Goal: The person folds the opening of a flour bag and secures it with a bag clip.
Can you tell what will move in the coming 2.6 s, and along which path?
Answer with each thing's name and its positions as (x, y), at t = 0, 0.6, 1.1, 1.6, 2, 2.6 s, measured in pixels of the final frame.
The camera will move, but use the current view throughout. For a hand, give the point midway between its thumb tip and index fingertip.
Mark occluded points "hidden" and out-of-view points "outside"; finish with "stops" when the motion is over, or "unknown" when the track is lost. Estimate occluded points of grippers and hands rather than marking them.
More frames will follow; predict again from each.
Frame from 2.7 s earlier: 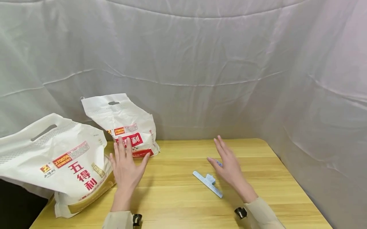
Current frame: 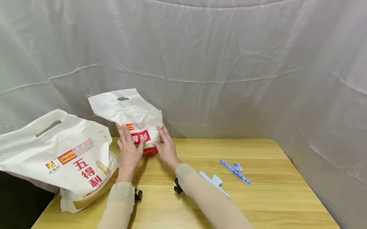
small white flour bag with red base: (136, 125) (148, 124) (163, 124) (179, 124) (192, 125) (209, 124)
left hand: (136, 132) (147, 131) (162, 132) (179, 132) (191, 133) (208, 133)
right hand: (157, 134) (167, 134) (182, 134) (197, 135) (209, 135) (226, 135)

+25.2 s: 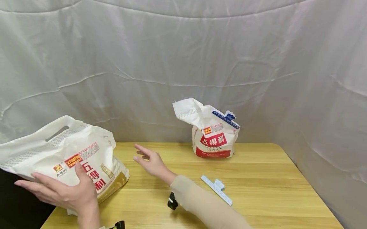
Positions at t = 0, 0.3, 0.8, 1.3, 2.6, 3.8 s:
large white flour bag with gold base: (76, 162) (76, 162) (76, 162) (77, 162) (101, 150) (139, 136)
left hand: (57, 170) (64, 173) (70, 172) (71, 172) (96, 158) (131, 139)
right hand: (135, 150) (126, 151) (112, 151) (109, 151) (130, 145) (161, 138)

